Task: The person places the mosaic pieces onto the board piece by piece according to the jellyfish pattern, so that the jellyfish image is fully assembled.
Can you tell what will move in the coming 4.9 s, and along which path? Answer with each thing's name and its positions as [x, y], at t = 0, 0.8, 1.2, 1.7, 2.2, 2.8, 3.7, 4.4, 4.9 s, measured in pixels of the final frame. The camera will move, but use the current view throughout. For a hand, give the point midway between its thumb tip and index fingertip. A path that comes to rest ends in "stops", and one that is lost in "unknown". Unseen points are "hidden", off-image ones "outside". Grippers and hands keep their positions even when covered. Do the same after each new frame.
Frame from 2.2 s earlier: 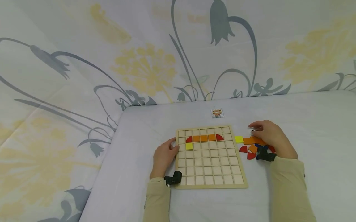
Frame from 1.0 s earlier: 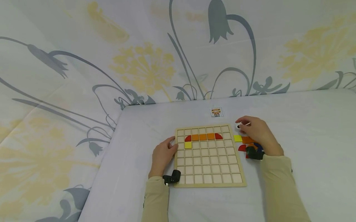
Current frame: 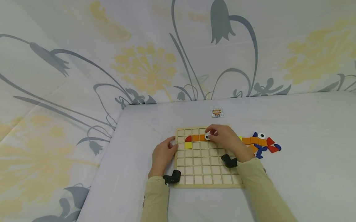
white round eye piece: [207, 136] [196, 145] stops
right hand: [208, 135] [196, 143] [196, 144] [197, 141] [214, 132] [232, 127] [258, 132] stops

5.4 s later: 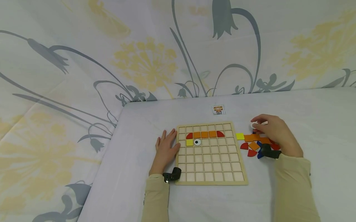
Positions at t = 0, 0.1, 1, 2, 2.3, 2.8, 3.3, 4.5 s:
white round eye piece: [254, 125] [252, 125] [217, 139] [213, 141] stops
right hand: [252, 124] [249, 124] [218, 136] [213, 140] [213, 135] [226, 128] [242, 129] [242, 135]

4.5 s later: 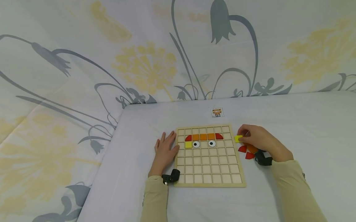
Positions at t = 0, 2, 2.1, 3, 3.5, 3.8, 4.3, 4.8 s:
yellow square tile: [238, 139] [221, 143] stops
red quarter-circle tile: [270, 142] [270, 142] [270, 142] [270, 142] [270, 142] [270, 142] [270, 140] [263, 135]
right hand: [240, 137] [222, 138] [223, 138] [251, 130] [263, 134] [266, 140] [266, 140] [259, 133]

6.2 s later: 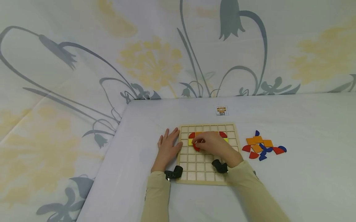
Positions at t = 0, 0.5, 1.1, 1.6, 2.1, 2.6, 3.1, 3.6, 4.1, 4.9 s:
orange square tile: [268, 143] [268, 143] [268, 143] [268, 143] [268, 143] [268, 143] [268, 143] [268, 143] [268, 143] [259, 138]
right hand: [195, 144] [191, 146] [191, 148] [191, 147] [198, 140] [215, 139] [233, 133] [258, 134] [265, 140] [257, 135]

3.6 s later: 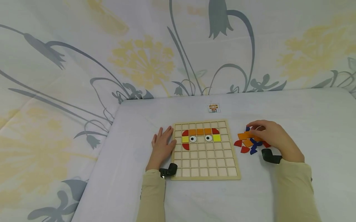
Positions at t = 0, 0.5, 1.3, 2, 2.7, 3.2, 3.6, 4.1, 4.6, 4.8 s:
orange square tile: [258, 138] [258, 138] [249, 133] [223, 136] [197, 144] [193, 146] stops
right hand: [249, 129] [256, 135] [248, 130] [223, 133] [200, 143] [196, 144] [196, 145] [197, 142] [213, 133] [222, 130]

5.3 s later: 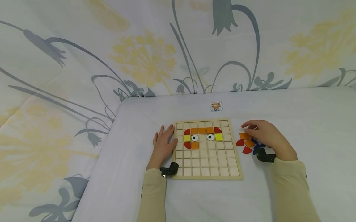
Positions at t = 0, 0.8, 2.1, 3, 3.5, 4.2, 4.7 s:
orange square tile: [251, 133] [251, 133] [234, 130] [209, 140] [205, 143] stops
right hand: [244, 129] [250, 134] [233, 127] [208, 138] [205, 141] [204, 143] [212, 136]

